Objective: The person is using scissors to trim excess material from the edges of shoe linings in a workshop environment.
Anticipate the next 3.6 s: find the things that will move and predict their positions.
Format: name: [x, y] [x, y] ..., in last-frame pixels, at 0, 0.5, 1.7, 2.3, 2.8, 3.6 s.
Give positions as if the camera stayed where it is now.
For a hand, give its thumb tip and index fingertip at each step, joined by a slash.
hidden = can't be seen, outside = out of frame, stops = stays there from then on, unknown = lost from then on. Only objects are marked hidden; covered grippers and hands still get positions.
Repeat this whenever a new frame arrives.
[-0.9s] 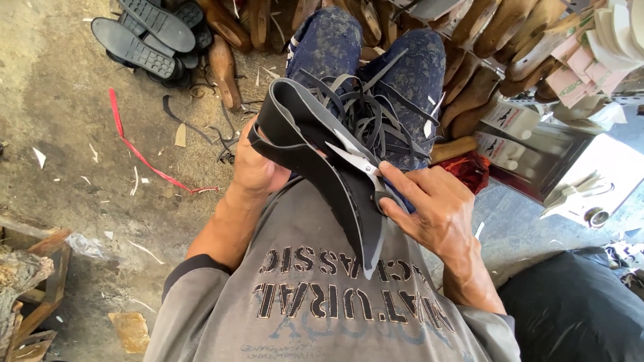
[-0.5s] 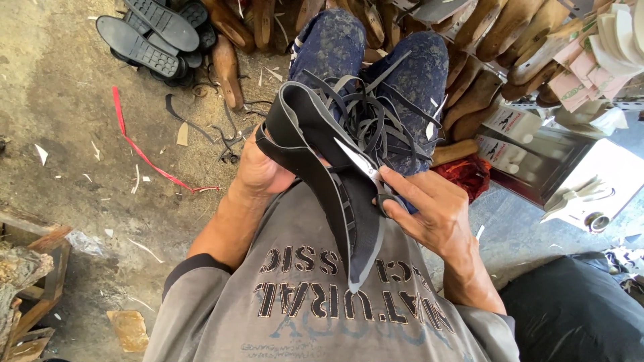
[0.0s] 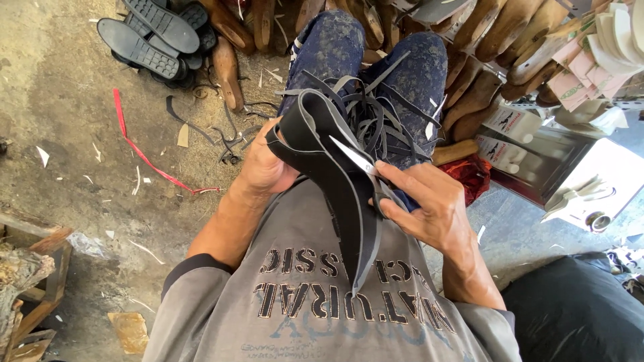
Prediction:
black leather shoe upper with grey lining: [334, 179] [341, 180] [322, 198] [335, 203] [329, 204] [311, 200]
left hand: [295, 129]/[315, 131] [302, 133]/[324, 127] [313, 109]/[326, 117] [326, 125]/[338, 136] [314, 127]/[324, 141] [291, 139]/[306, 124]
right hand: [382, 197]/[378, 170] [385, 190]/[379, 163] [395, 194]/[390, 170] [391, 192]/[386, 166] stops

